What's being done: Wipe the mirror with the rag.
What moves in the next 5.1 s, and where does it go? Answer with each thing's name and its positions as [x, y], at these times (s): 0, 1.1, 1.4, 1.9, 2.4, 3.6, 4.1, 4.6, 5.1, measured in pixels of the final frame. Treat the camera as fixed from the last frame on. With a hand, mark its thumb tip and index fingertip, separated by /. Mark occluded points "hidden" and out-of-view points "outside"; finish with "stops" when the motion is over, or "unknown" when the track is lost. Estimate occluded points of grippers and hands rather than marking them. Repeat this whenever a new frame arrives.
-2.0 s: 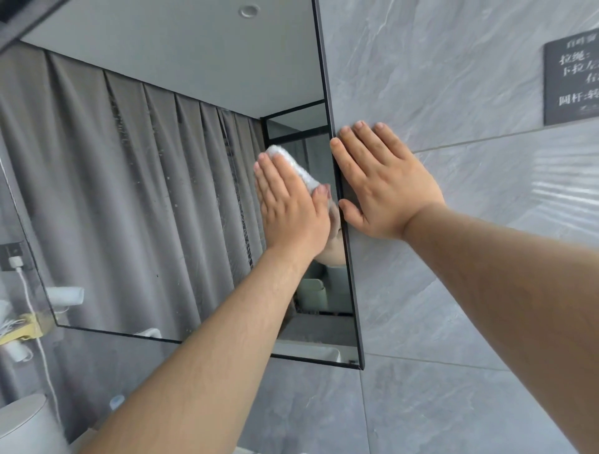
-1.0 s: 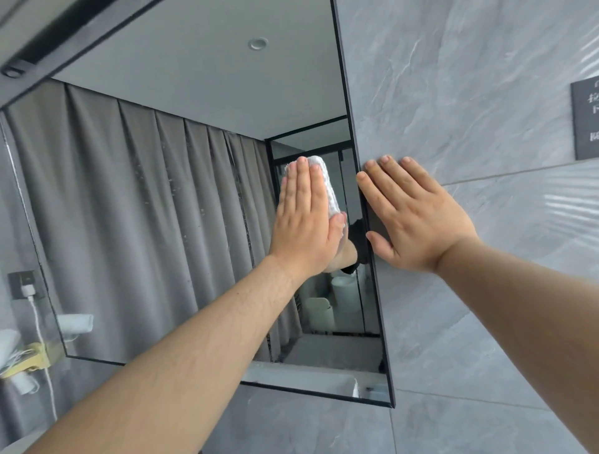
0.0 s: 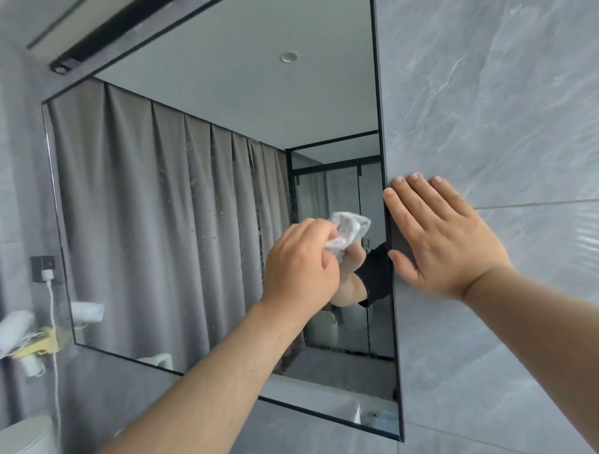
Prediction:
white rag: [341, 234] [377, 258] [303, 214] [261, 236] [229, 206] [325, 116] [367, 317] [356, 153] [372, 333]
left hand: [312, 253]/[329, 243] [356, 275]/[368, 245] [297, 233]/[294, 203] [263, 247]/[246, 223] [229, 221]/[214, 198] [319, 132]/[314, 103] [344, 327]/[380, 319] [344, 170]/[349, 139] [349, 341]/[385, 335]

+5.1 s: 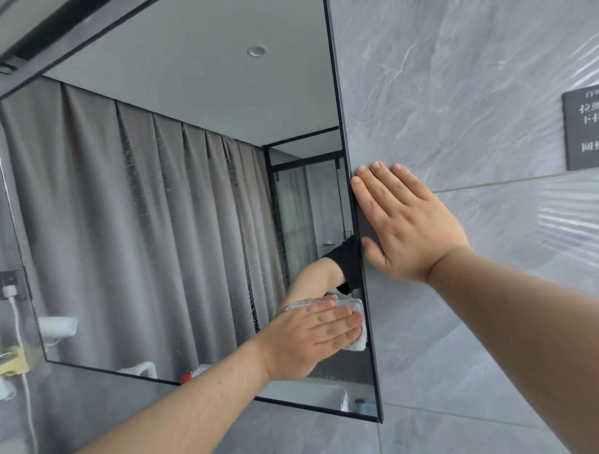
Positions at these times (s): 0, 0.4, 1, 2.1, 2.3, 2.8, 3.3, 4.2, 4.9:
white rag: [346, 321] [288, 204] [216, 333] [324, 356] [364, 371] [231, 325] [323, 274] [174, 346] [329, 239]
left hand: [325, 331]/[359, 322] [274, 218]/[278, 190] [222, 348]/[203, 334] [335, 380]/[319, 345] [372, 400]/[362, 360] [235, 339]/[212, 321] [320, 299]/[313, 264] [180, 339]/[171, 349] [325, 262]/[321, 228]

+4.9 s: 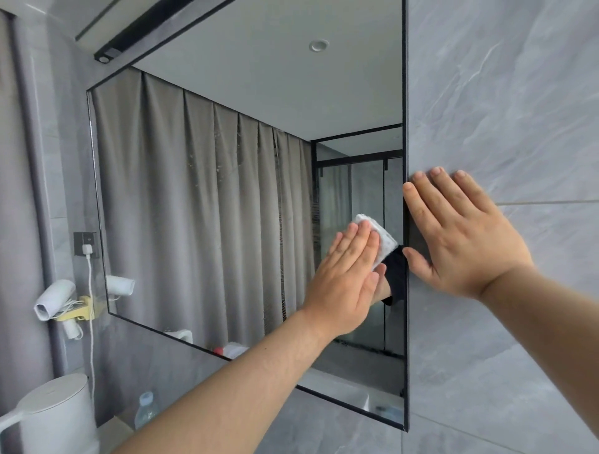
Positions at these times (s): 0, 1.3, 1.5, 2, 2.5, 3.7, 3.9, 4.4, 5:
white rag: [376, 240] [261, 218] [238, 240] [224, 200] [348, 101] [187, 189] [209, 147] [221, 135] [199, 160]
left hand: [370, 262]/[370, 228] [253, 228]/[244, 202] [230, 248]/[215, 232] [215, 202]/[203, 188] [335, 112]/[335, 77] [186, 200]/[189, 192] [201, 155]/[197, 135] [212, 143]/[206, 117] [194, 169]/[188, 152]
right hand: [407, 242]/[414, 182] [407, 243]/[417, 185] [408, 243]/[417, 186] [388, 164]/[423, 112] [384, 165]/[420, 113] [407, 166]/[416, 113] [405, 159]/[416, 111] [395, 154]/[417, 105] [399, 157]/[417, 105]

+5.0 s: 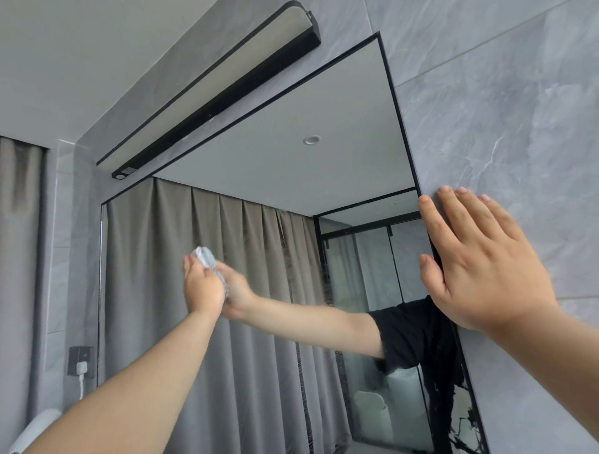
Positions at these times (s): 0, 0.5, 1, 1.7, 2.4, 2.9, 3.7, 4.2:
white rag: [207, 262] [282, 202] [180, 299] [316, 165] [345, 249] [220, 268] [268, 238] [193, 320]
left hand: [202, 272]/[196, 255] [268, 212]/[267, 182] [174, 302]/[174, 299] [304, 172]/[303, 144] [335, 262]/[336, 231] [219, 281]/[203, 260] [256, 249]/[254, 220] [187, 329]/[175, 313]

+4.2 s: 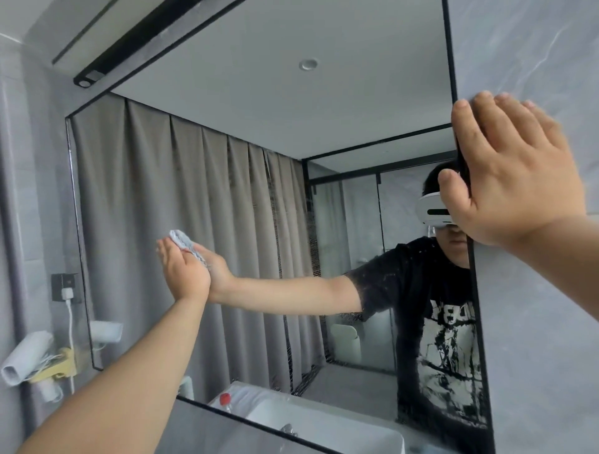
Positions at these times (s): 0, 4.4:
white rag: [184, 245] [196, 376]
left hand: [179, 253]/[164, 238] [204, 398]/[177, 374]
right hand: [448, 165]/[472, 99] [448, 246]/[472, 177]

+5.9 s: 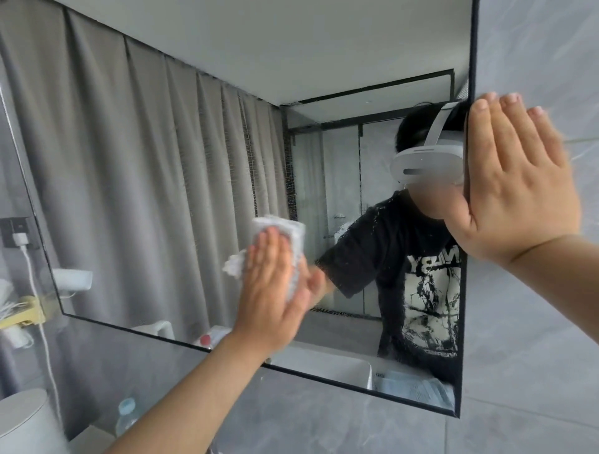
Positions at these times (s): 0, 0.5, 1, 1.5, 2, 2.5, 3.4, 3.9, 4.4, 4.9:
white rag: [279, 245] [345, 207] [201, 180] [396, 241] [392, 237] [177, 163] [423, 58] [407, 115] [433, 132] outside
left hand: [301, 276]/[280, 231] [361, 254]/[352, 203] [223, 191]/[191, 175] [386, 282]/[407, 237] [392, 287]/[396, 232] [201, 174]/[166, 164] [419, 99]/[426, 42] [408, 150]/[407, 96] [411, 174]/[450, 113] [370, 4]/outside
right hand: [448, 174]/[490, 98] [447, 175]/[489, 97] [451, 176]/[489, 98] [460, 175]/[484, 100] [463, 170]/[485, 100] [463, 168]/[487, 101] [484, 201]/[484, 127] [479, 208]/[479, 133] stops

